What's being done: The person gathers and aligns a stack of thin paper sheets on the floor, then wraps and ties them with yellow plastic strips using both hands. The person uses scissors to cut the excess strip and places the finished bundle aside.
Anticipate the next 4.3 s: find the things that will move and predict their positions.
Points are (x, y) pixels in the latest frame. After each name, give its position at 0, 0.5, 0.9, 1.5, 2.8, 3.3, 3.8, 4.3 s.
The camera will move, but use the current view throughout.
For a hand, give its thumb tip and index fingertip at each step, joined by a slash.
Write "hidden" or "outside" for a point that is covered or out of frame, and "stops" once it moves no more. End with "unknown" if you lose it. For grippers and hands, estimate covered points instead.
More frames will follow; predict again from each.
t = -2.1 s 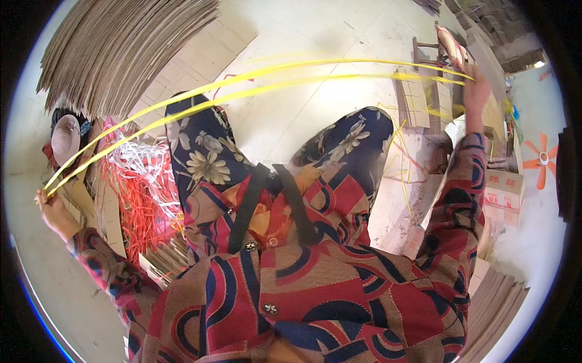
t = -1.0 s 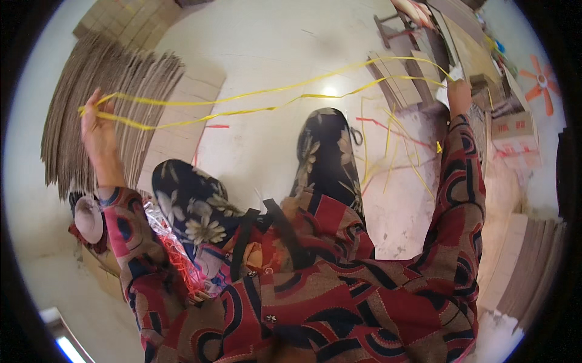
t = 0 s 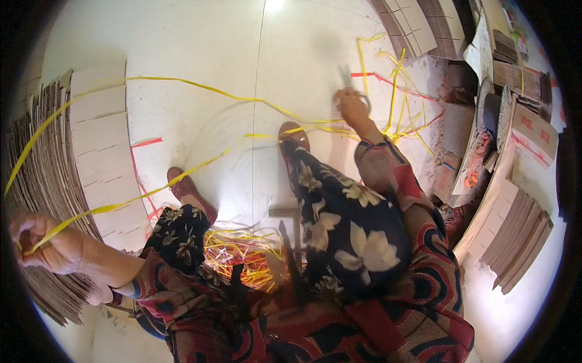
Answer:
long doubled yellow plastic strip: (253, 133) (234, 94) (208, 152) (251, 79) (251, 95) (238, 107) stops
dark-handled scissors: (353, 93) (388, 111) (413, 127) (413, 127) (413, 127) (413, 127) hidden hidden
thin stack of slotted cardboard sheets: (105, 154) (105, 154) (105, 154) (105, 154) (105, 154) (105, 154) (105, 154) (103, 172)
right hand: (342, 105)/(342, 98) (298, 60)/(306, 16) (209, 162)/(217, 172) (377, 55)/(382, 68) (351, 90)/(354, 87) (346, 87)/(346, 75) (221, 141)/(213, 134) (162, 180)/(160, 169)

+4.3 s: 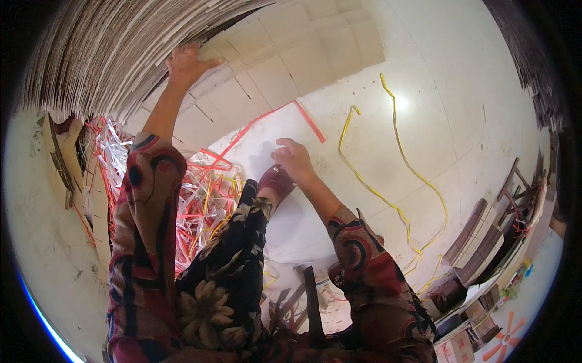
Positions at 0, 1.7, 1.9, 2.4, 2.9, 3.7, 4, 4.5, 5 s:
thin stack of slotted cardboard sheets: (259, 77) (265, 96) (238, 81) (232, 85) (240, 77) (239, 96) (246, 101) (243, 107) (261, 86)
tangle of red and white plastic strips: (182, 200) (182, 200) (182, 200) (153, 206) (159, 192) (151, 179) stops
left hand: (217, 66)/(197, 45) (209, 119)/(213, 99) (188, 85)/(180, 64) (149, 205)/(140, 194) (152, 154)/(148, 141) (197, 119)/(191, 96) (207, 97)/(193, 82) (205, 111)/(203, 96) (215, 144)/(214, 95)
right hand: (272, 156)/(277, 144) (271, 118)/(274, 110) (255, 96)/(258, 90) (266, 79)/(268, 78) (258, 78)/(270, 79) (257, 89)/(264, 90) (263, 100)/(268, 99) (261, 108)/(266, 100) (260, 115)/(269, 112)

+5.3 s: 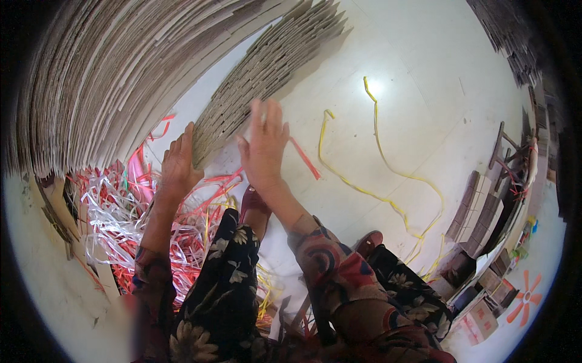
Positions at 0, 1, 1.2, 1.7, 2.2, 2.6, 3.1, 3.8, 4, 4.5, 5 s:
thin stack of slotted cardboard sheets: (236, 100) (240, 106) (236, 103) (236, 105) (251, 96) (244, 105) (257, 97) (249, 107) (241, 110) stops
left hand: (201, 169)/(189, 124) (212, 141)/(205, 107) (202, 135)/(196, 104) (208, 142)/(203, 110) (200, 143)/(200, 117) (188, 136)/(191, 112) (188, 151)/(198, 118) (199, 156)/(202, 130) (194, 146)/(197, 128) (201, 131)/(209, 111) (207, 139)/(210, 115)
right hand: (239, 137)/(257, 104) (230, 144)/(242, 106) (229, 145)/(240, 106) (230, 144)/(243, 105) (229, 145)/(242, 107) (230, 151)/(244, 120) (224, 149)/(236, 108) (230, 148)/(236, 113) stops

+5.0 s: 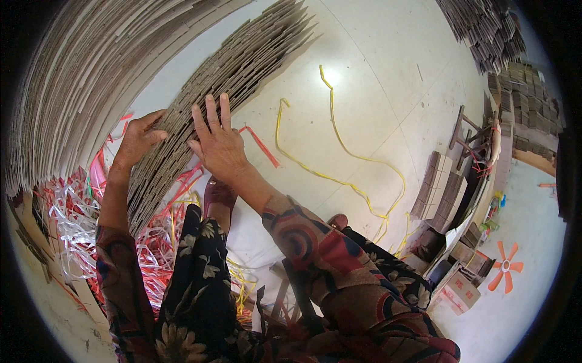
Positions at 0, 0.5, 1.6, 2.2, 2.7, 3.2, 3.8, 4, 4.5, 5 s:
thin stack of slotted cardboard sheets: (200, 102) (200, 99) (202, 108) (176, 107) (386, 36) hidden hidden hidden hidden hidden
left hand: (166, 135)/(167, 112) (157, 133)/(160, 107) (184, 159)/(160, 121) (145, 157)/(123, 122) outside/(38, 151) unknown
right hand: (191, 144)/(197, 107) (191, 144)/(200, 108) (207, 143)/(215, 107) (214, 159)/(220, 141) (280, 253)/(256, 178) unknown

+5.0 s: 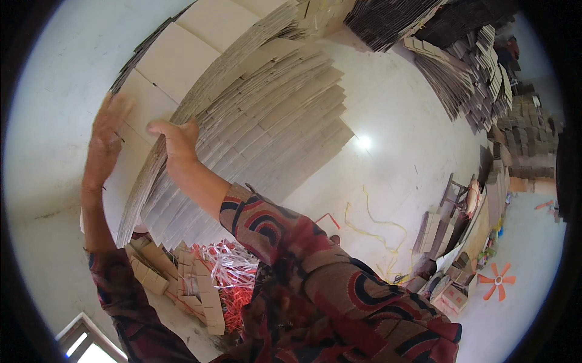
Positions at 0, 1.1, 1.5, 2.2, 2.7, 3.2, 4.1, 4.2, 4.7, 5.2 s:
thin stack of slotted cardboard sheets: (168, 95) (197, 105) (197, 105) hidden hidden hidden hidden hidden hidden hidden
thick stack of slotted cardboard sheets: (223, 113) (223, 113) (223, 113) (223, 113) (223, 113) (223, 113) (223, 113) (243, 118) (233, 123) (231, 127)
left hand: (111, 142)/(129, 100) (174, 133)/(172, 92) (183, 133)/(174, 90) (178, 124)/(164, 88) (183, 129)/(174, 92) (187, 129)/(173, 91) (178, 131)/(168, 92) (177, 129)/(169, 90) (175, 127)/(159, 91) (183, 128)/(169, 88)
right hand: (152, 125)/(169, 114) (199, 139)/(207, 125) (246, 167)/(252, 161) (226, 147)/(231, 147) (254, 180)/(259, 166) (251, 176)/(256, 170) (266, 159)/(256, 164) (262, 160)/(258, 163) (250, 150)/(240, 151) (252, 145)/(236, 142)

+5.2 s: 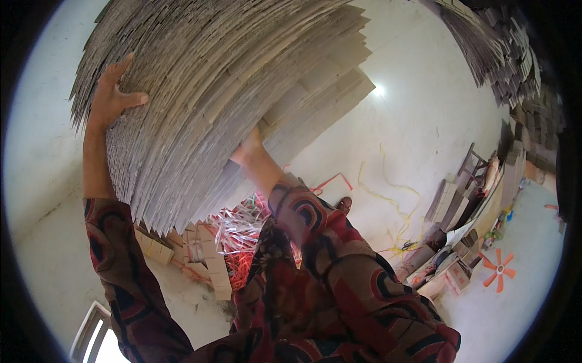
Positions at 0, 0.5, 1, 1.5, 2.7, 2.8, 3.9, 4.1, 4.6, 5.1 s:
thick stack of slotted cardboard sheets: (195, 95) (198, 102) (198, 99) (198, 100) (439, 290) (451, 287) (419, 218) (404, 207) (389, 203) (399, 209)
left hand: (147, 100)/(129, 55) (144, 97)/(129, 55) (136, 109)/(127, 76) (125, 87)/(129, 68) outside outside (391, 186)/(386, 181) (373, 182)/(371, 181) (376, 195)/(367, 177) (367, 193)/(362, 178)
right hand: (243, 105)/(223, 103) (245, 107)/(224, 105) (248, 116)/(228, 113) (251, 116)/(230, 115) (400, 254)/(361, 260) (410, 250)/(377, 252) (426, 221)/(419, 216) (412, 211)/(403, 208) (397, 199)/(392, 196) (381, 205)/(391, 193)

